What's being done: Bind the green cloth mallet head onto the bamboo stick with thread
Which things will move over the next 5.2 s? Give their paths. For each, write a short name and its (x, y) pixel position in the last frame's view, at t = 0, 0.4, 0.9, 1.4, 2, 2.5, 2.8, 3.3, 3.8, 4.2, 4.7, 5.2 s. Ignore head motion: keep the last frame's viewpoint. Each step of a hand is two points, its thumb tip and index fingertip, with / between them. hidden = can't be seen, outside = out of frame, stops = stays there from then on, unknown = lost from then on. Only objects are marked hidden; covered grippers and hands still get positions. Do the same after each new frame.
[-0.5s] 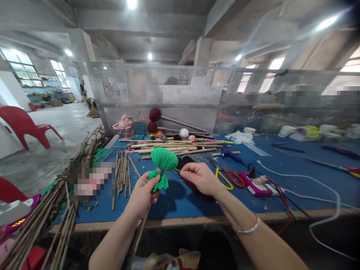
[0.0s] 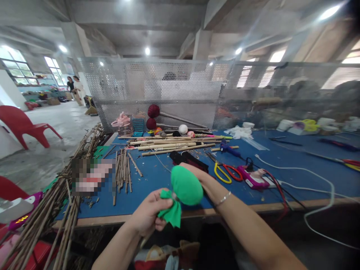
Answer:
bamboo mallet with green cloth head: (173, 205) (160, 178) (166, 173) (167, 156) (167, 163) (168, 162) (165, 162) (165, 161) (165, 162) (168, 161) (174, 156) (171, 156)
thin grey thread: (167, 166) (164, 167) (161, 157) (159, 149) hidden hidden hidden hidden hidden (160, 150) hidden hidden
left hand: (174, 198)/(171, 199) (164, 175)/(160, 178) (168, 169)/(168, 175) (159, 141)/(162, 142) (167, 152)/(171, 158) (169, 156)/(168, 159) (166, 156)/(166, 160) (167, 155)/(167, 159) (159, 151)/(166, 158) (157, 149)/(155, 157) (165, 156)/(163, 160) (168, 175)/(167, 175)
right hand: (172, 178)/(175, 179) (167, 164)/(169, 166) (174, 165)/(174, 161) (173, 149)/(172, 140) (170, 155)/(175, 150) (170, 156)/(174, 151) (167, 156)/(173, 151) (168, 156)/(174, 151) (172, 155)/(176, 150) (173, 153)/(177, 149) (176, 147)/(180, 142) (178, 148)/(182, 142)

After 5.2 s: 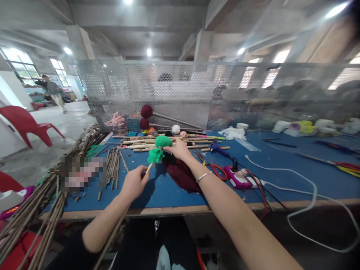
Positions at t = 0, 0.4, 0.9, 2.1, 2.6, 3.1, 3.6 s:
bamboo mallet with green cloth head: (156, 154) (150, 172) (154, 163) (144, 153) (160, 175) (145, 155) (152, 178)
thin grey thread: hidden hidden hidden (150, 147) (163, 164) (151, 148) hidden
left hand: (151, 173)/(150, 173) (140, 160)/(141, 164) unknown
right hand: (164, 148)/(169, 142) (158, 162)/(160, 157) (157, 157)/(161, 152) (153, 146)/(155, 150) (160, 159)/(161, 159) (156, 147)/(158, 151) (156, 161)/(157, 159)

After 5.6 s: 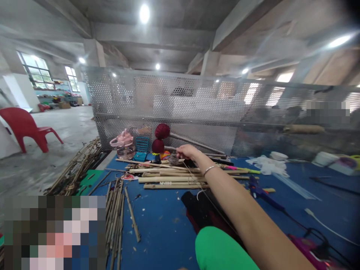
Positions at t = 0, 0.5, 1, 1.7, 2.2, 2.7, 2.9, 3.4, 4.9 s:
bamboo mallet with green cloth head: hidden hidden outside (184, 234) (193, 232) (187, 234) (187, 235) (185, 234) (176, 222)
thin grey thread: (188, 170) (191, 137) (201, 193) (201, 219) (204, 218) hidden hidden hidden (188, 215)
right hand: (176, 150)/(178, 154) (185, 108)/(185, 112) (194, 165)/(196, 162) (212, 218)/(223, 233) (206, 213)/(221, 230) (208, 219)/(214, 233) (207, 219)/(215, 233) (203, 219)/(207, 233) (197, 215)/(213, 227)

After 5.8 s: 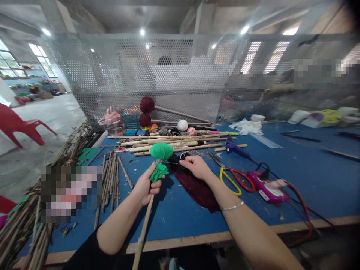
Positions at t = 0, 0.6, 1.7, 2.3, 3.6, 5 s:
bamboo mallet with green cloth head: (158, 170) (156, 171) (175, 201) (157, 190) (166, 193) (159, 199)
thin grey thread: (172, 163) (168, 167) (177, 182) (167, 184) hidden hidden
left hand: (155, 162)/(162, 172) (154, 161)/(159, 175) (177, 184)/(176, 206) (159, 183)/(156, 194) (167, 189)/(169, 190) (146, 192)/(148, 187)
right hand: (180, 162)/(190, 168) (174, 167)/(184, 174) (168, 176)/(173, 175) (174, 188)/(176, 190) (171, 186)/(174, 170) (168, 187)/(172, 174)

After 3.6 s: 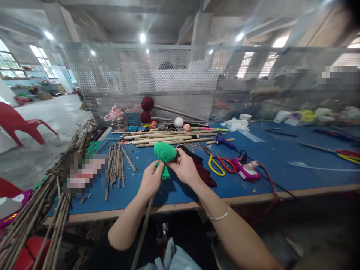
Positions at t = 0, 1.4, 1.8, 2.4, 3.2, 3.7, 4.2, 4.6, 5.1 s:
bamboo mallet with green cloth head: (163, 168) (158, 172) (159, 172) (159, 173) (159, 174) (158, 173) (162, 181) (165, 187) (154, 178)
left hand: (164, 163)/(166, 167) (147, 169)/(149, 167) (152, 164)/(154, 163) unknown
right hand: (168, 163)/(170, 153) (165, 163)/(168, 155) (165, 164)/(168, 155) (166, 165)/(169, 155) (165, 166)/(168, 157) (165, 166)/(169, 157) (169, 171)/(169, 174) (164, 166)/(165, 166) (169, 172)/(170, 177)

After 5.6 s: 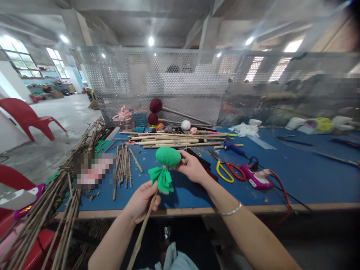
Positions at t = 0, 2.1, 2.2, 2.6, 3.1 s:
bamboo mallet with green cloth head: (161, 178) (159, 169) (160, 166) (167, 157) (171, 162)
left hand: (160, 183)/(161, 188) (156, 161)/(160, 165) (153, 153)/(152, 153) (170, 152)/(167, 158) (172, 154)/(174, 162)
right hand: (173, 168)/(171, 155) (170, 159)/(166, 146) (170, 157)/(167, 146) (175, 152)/(175, 144) (174, 151)/(174, 153)

